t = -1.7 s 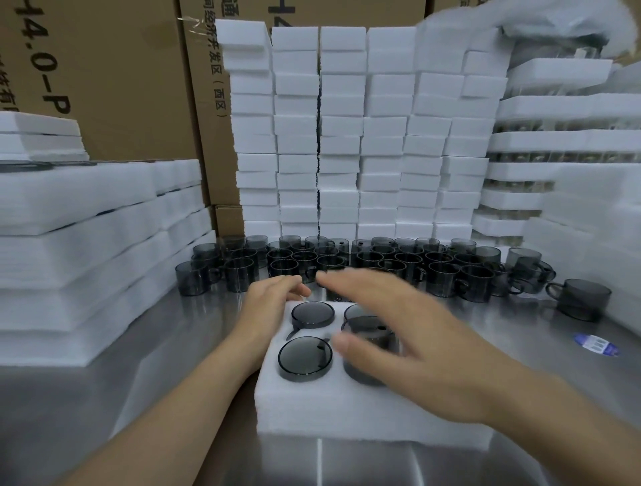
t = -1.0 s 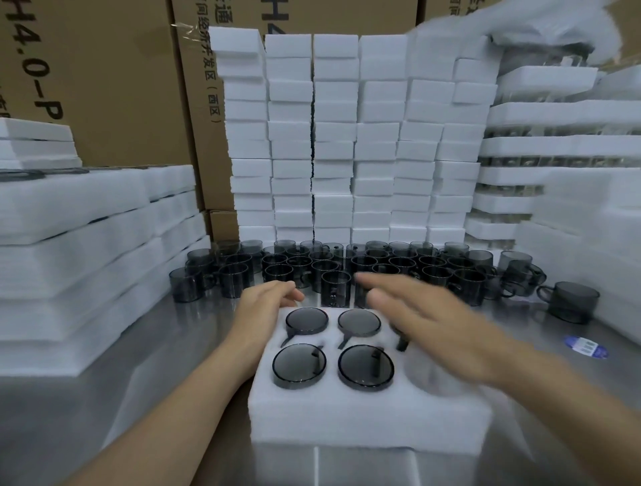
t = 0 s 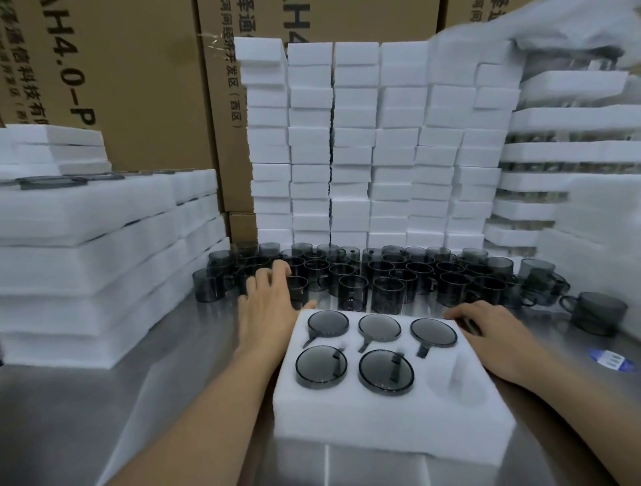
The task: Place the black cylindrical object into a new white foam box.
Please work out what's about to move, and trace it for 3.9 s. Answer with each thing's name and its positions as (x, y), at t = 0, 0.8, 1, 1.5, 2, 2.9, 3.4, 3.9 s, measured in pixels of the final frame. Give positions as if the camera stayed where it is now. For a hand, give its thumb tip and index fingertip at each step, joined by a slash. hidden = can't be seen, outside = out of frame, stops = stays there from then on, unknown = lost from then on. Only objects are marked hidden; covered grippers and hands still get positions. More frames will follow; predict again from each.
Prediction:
smoky black glass cup: (294, 291) (370, 209) (359, 174) (407, 250) (408, 266) (410, 277) (400, 277) (402, 280)
left hand: (313, 302)/(288, 278) (362, 229)/(348, 186) (361, 171)/(380, 191) (409, 257)/(409, 257) (407, 271)/(409, 263) (407, 295)/(409, 250) (393, 297)/(405, 249) (395, 300)/(397, 262)
right hand: (447, 325)/(442, 319) (446, 323)/(441, 318) (446, 323)/(442, 318) (474, 250)/(451, 254) (397, 292)/(417, 235) (418, 299)/(420, 252) (406, 304)/(413, 250) (414, 290)/(417, 254)

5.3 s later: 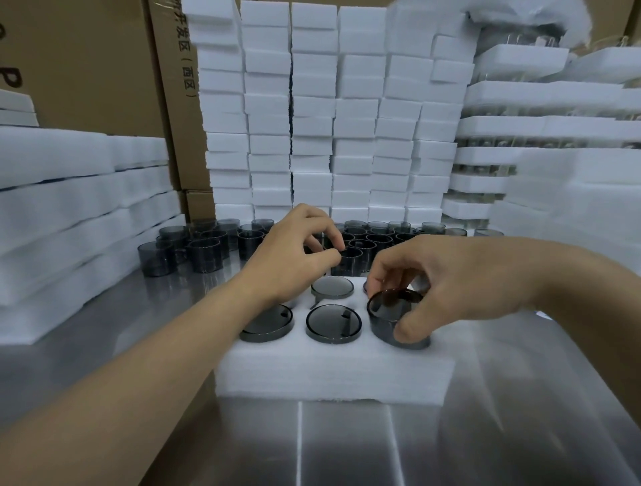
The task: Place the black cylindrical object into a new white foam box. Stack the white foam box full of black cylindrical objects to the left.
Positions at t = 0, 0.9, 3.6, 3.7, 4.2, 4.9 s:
white foam tray: hidden hidden hidden hidden (623, 94) (590, 154)
smoky black glass cup: (399, 319) (399, 332) hidden hidden hidden hidden
left hand: (334, 256)/(345, 254) (271, 238)/(295, 235) unknown
right hand: (396, 338)/(369, 305) (403, 235)/(390, 217) unknown

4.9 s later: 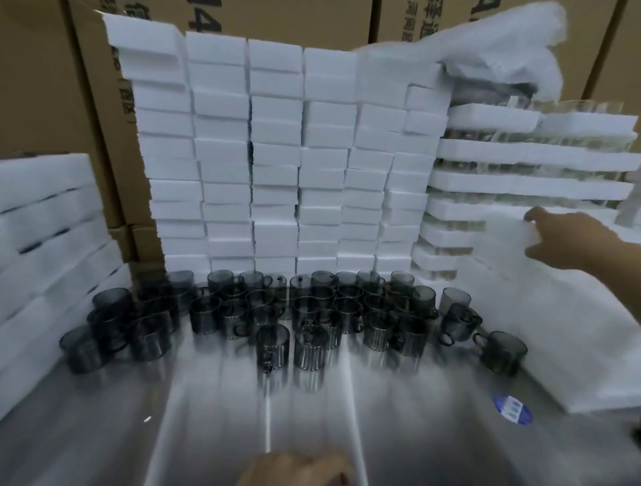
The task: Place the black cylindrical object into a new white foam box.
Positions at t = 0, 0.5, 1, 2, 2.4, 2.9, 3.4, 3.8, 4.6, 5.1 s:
white foam tray: (556, 240) (396, 406) outside (330, 469) (329, 470) (328, 455) (330, 461) (330, 447) outside outside
smoky black glass cup: (150, 337) (150, 337) (150, 337) (160, 341) (164, 343) (190, 342) (263, 319) (272, 337) (345, 380) (368, 427)
left hand: outside (226, 378)/(241, 363) (250, 383)/(255, 344) (177, 364)/(142, 317) (180, 365)/(160, 334) (208, 390)/(174, 336) (256, 370)/(238, 312) (285, 382)/(252, 320) (276, 377)/(300, 345) (341, 430)/(353, 421)
right hand: (525, 249)/(535, 218) (255, 481)/(253, 377) (401, 367)/(367, 353) (394, 384)/(373, 393) (394, 387)/(374, 394) (391, 386)/(375, 404) (389, 385)/(374, 415) (384, 383)/(375, 389) (348, 428)/(365, 359) (332, 457)/(342, 368)

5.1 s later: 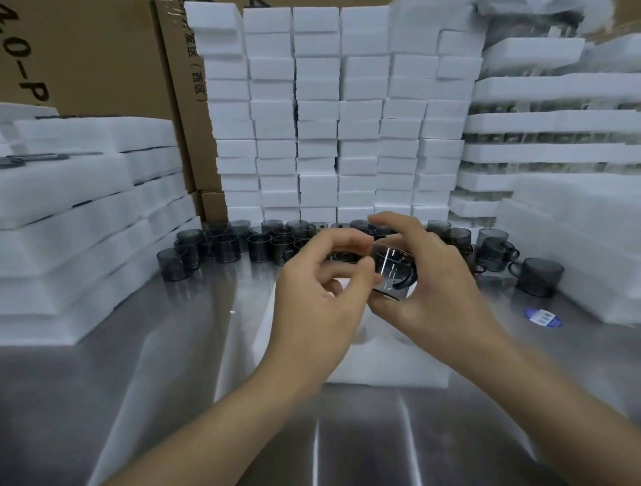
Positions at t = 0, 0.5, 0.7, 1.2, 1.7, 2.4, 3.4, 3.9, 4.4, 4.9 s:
smoky black glass cup: (389, 271) (357, 258) (318, 253) (292, 285) (294, 310) (311, 302) (301, 327) stops
smoky black glass cup: (540, 277) (540, 277) (540, 277) (540, 277) (540, 277) (540, 277) (529, 272) (351, 252) (334, 225) (375, 233)
left hand: (365, 260)/(372, 243) (378, 275)/(351, 222) (341, 257)/(322, 228) (319, 297)/(301, 265) (330, 337)/(301, 292) (373, 295)/(343, 229) (335, 269)/(335, 269) (363, 285)/(347, 216) (360, 260)/(334, 209) (382, 278)/(359, 198)
right hand: (360, 295)/(367, 223) (360, 285)/(362, 221) (385, 279)/(385, 220) (393, 288)/(386, 274) (394, 288)/(387, 282) (394, 287)/(386, 283) (509, 285)/(513, 266) (366, 280)/(349, 262) (369, 288)/(359, 220) (390, 269)/(401, 190)

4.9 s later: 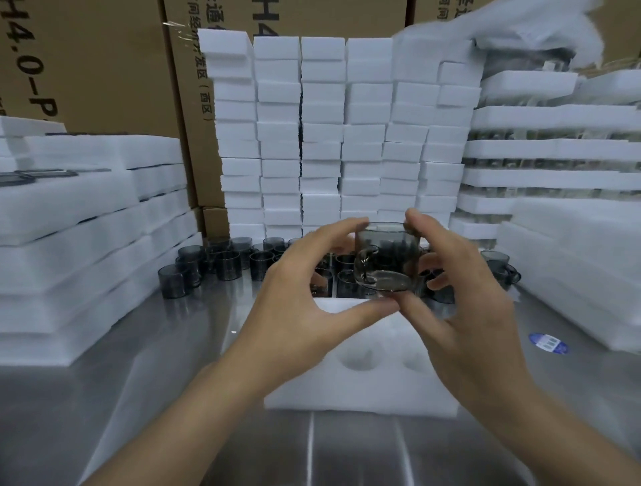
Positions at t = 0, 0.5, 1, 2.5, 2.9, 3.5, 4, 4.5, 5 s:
white foam tray: (363, 359) (363, 359) (363, 359) (363, 359) (363, 355) (418, 422) (417, 421) (418, 417) (418, 413)
smoky black glass cup: (386, 258) (361, 279) (375, 266) (388, 296) (412, 291) (376, 322) (362, 326) (368, 339) (367, 337)
left hand: (393, 303)/(369, 222) (368, 305)/(367, 251) (365, 295)/(357, 236) (357, 319)/(382, 259) (315, 308)/(319, 284) (338, 294)/(357, 292) (342, 328)/(359, 306) (348, 348)/(364, 312) (365, 353)/(370, 311)
right hand: (400, 293)/(413, 216) (382, 305)/(385, 235) (380, 301)/(395, 229) (383, 285)/(383, 265) (405, 299)/(403, 262) (374, 344)/(364, 287) (371, 341)/(352, 291) (374, 344)/(358, 318) (377, 349)/(368, 314)

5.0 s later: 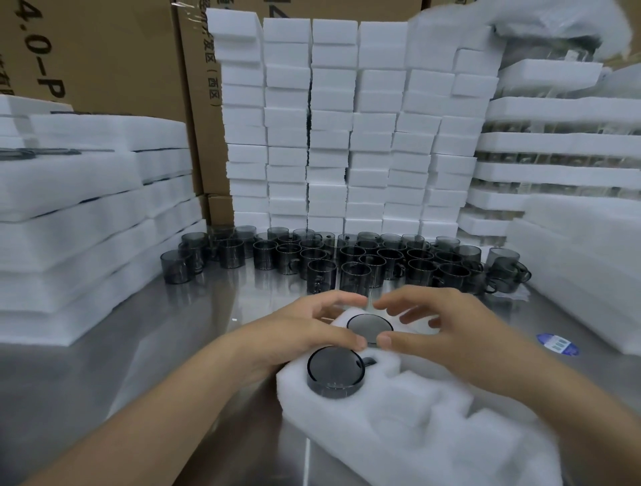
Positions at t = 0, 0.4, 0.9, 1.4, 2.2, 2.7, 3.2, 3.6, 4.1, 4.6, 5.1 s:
white foam tray: (419, 409) (415, 404) (367, 348) stops
smoky black glass cup: (370, 329) (367, 328) (305, 296) (305, 296) (305, 296) (305, 296) (305, 296) (305, 296) (305, 296) hidden hidden
smoky black glass cup: (322, 276) (322, 276) (322, 276) (322, 276) (319, 230) (403, 208) (409, 206) (425, 232) (424, 236) (416, 235) (398, 242)
left hand: (367, 346)/(373, 303) (374, 346)/(377, 310) (322, 310)/(314, 289) (319, 288)/(333, 287) (313, 257)/(330, 244) (392, 308)/(422, 268) (390, 287)/(417, 271) (400, 266)/(394, 236) (401, 260)/(418, 263) (387, 251)/(401, 266) (415, 281)/(397, 284)
right hand: (379, 342)/(371, 306) (379, 338)/(380, 316) (408, 316)/(405, 313) (406, 314)/(399, 329) (403, 308)/(395, 306) (412, 274)/(435, 185) (398, 276)/(441, 186) (392, 284)/(427, 207) (401, 277)/(445, 194) (410, 279)/(434, 209) (400, 285)/(412, 217)

